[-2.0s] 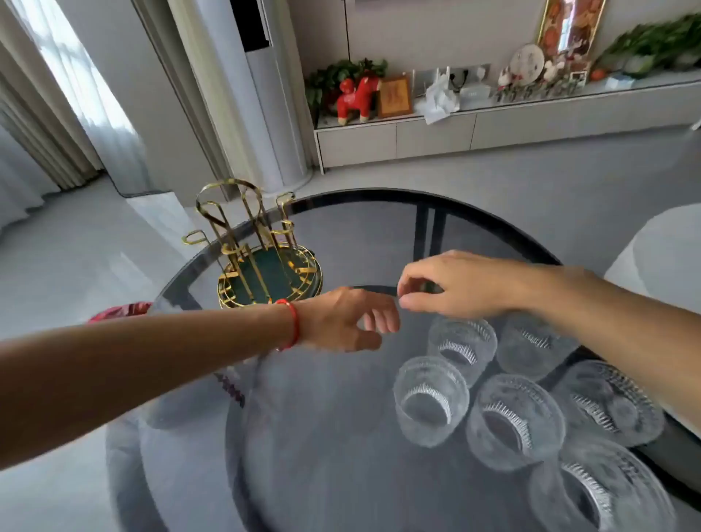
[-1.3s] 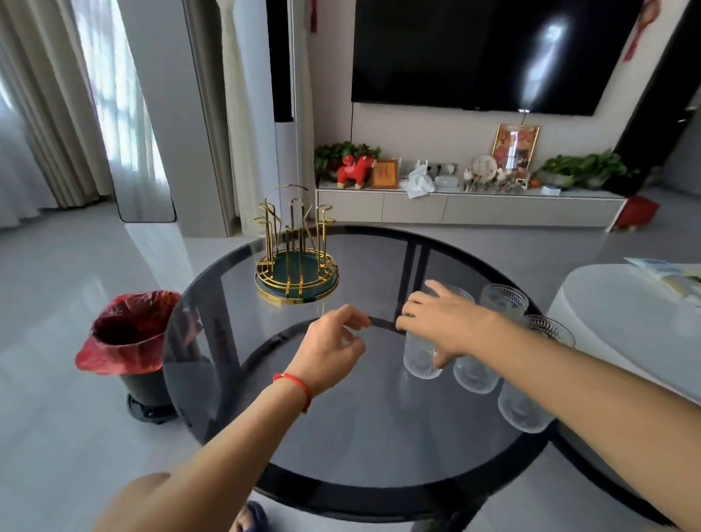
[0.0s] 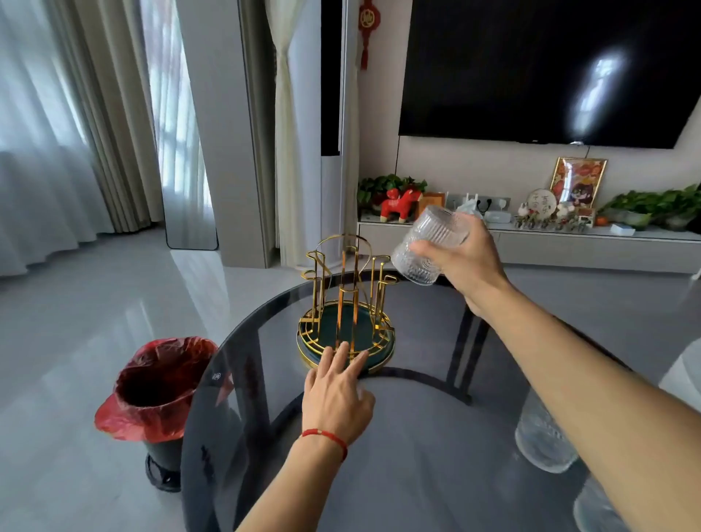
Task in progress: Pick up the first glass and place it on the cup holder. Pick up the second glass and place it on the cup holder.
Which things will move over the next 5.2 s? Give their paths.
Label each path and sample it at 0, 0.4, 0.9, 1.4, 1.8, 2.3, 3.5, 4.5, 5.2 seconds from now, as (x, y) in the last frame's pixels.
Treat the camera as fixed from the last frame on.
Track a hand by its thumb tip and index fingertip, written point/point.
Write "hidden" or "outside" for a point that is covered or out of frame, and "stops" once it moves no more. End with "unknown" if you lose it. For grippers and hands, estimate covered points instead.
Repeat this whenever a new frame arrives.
clear ribbed glass: (428, 246) (373, 213) (353, 263) (350, 267) stops
clear ribbed glass: (545, 434) (545, 434) (545, 434) (545, 434) (545, 434) (541, 429) (406, 353) (314, 227) (308, 276)
left hand: (368, 387)/(365, 344) (354, 389)/(359, 347) (352, 391)/(360, 346) (362, 377)/(358, 338) (413, 414)/(409, 366) (468, 469)/(470, 417) (350, 364)/(363, 376) (349, 382)/(344, 342) (350, 382)/(346, 347)
right hand: (410, 245)/(442, 219) (360, 218)/(387, 189) (350, 278)/(354, 243) (374, 261)/(379, 237) (517, 377)/(511, 348) (532, 443)/(516, 371) (383, 356)/(411, 308) (300, 226)/(327, 197) (301, 265)/(324, 242)

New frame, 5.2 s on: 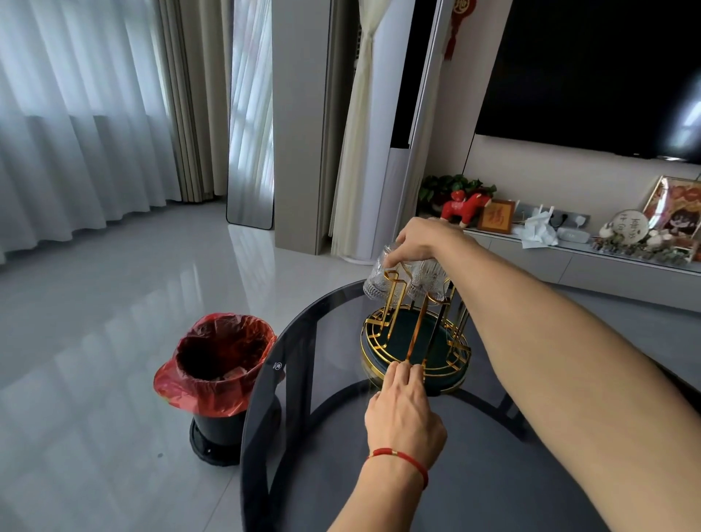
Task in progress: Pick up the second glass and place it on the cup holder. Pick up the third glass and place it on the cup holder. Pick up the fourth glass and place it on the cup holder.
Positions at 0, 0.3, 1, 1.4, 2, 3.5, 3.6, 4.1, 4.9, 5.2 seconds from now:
clear ribbed glass: outside outside outside outside outside (483, 261) (474, 272) (464, 290) stops
left hand: (424, 404)/(421, 363) (428, 405)/(423, 368) outside/(611, 471) outside outside/(575, 501) (436, 416)/(437, 369) (436, 416)/(437, 369) (438, 418)/(439, 371) outside outside
right hand: (381, 263)/(405, 240) (398, 258)/(407, 226) outside/(678, 523) outside outside/(670, 508) (462, 267)/(501, 236) (454, 280)/(487, 245) (455, 281)/(470, 262) outside outside

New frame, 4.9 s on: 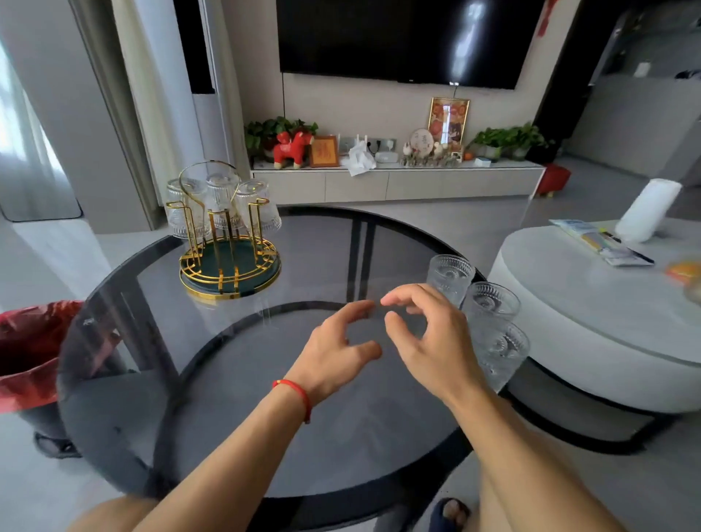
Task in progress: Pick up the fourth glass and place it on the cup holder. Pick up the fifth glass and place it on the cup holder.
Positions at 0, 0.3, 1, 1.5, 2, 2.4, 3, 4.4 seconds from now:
clear ribbed glass: (496, 353) (492, 360) (369, 345) (274, 290) (223, 168) (182, 176) (183, 222) (183, 227)
clear ribbed glass: (490, 305) (490, 305) (490, 305) (490, 305) hidden hidden hidden (481, 322)
left hand: (377, 349)/(378, 305) (391, 383)/(389, 327) (330, 338)/(340, 320) (268, 270)/(253, 271) (225, 304)/(242, 273) (237, 319)/(245, 275) (237, 312)/(238, 275) (347, 350)/(342, 295)
right hand: (393, 315)/(383, 305) (481, 341)/(514, 325) (351, 347)/(381, 309) (267, 296)/(282, 275) (193, 176)/(248, 153) (158, 181)/(200, 143) (164, 238)/(203, 186) (464, 309)/(508, 280)

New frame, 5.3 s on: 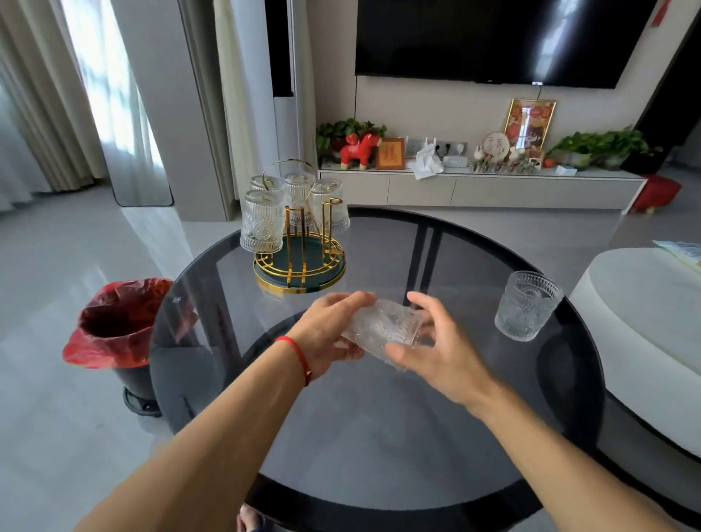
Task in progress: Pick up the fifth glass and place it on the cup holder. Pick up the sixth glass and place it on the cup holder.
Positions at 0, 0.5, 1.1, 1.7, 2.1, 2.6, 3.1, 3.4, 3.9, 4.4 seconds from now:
clear ribbed glass: (383, 330) (350, 253) (327, 182) (319, 219) (326, 223) stops
clear ribbed glass: (527, 306) (527, 306) (527, 306) (527, 306) (527, 306) (516, 303) (461, 319) (380, 297) (332, 264) (294, 193)
left hand: (377, 297)/(369, 301) (312, 272)/(320, 278) (310, 285)/(312, 281) (306, 280)/(311, 280) (319, 276)/(318, 260) (381, 302)/(372, 271) (403, 318)/(398, 304) (367, 274)/(372, 289) (307, 245)/(304, 247) (305, 312)/(296, 275)
right hand: (385, 351)/(403, 295) (335, 266)/(366, 239) (314, 190)/(352, 161) (310, 231)/(341, 195) (331, 245)/(360, 214) (499, 292)/(547, 258) (445, 314)/(468, 286) (383, 298)/(403, 283) (310, 281)/(342, 250) (272, 212)/(309, 171)

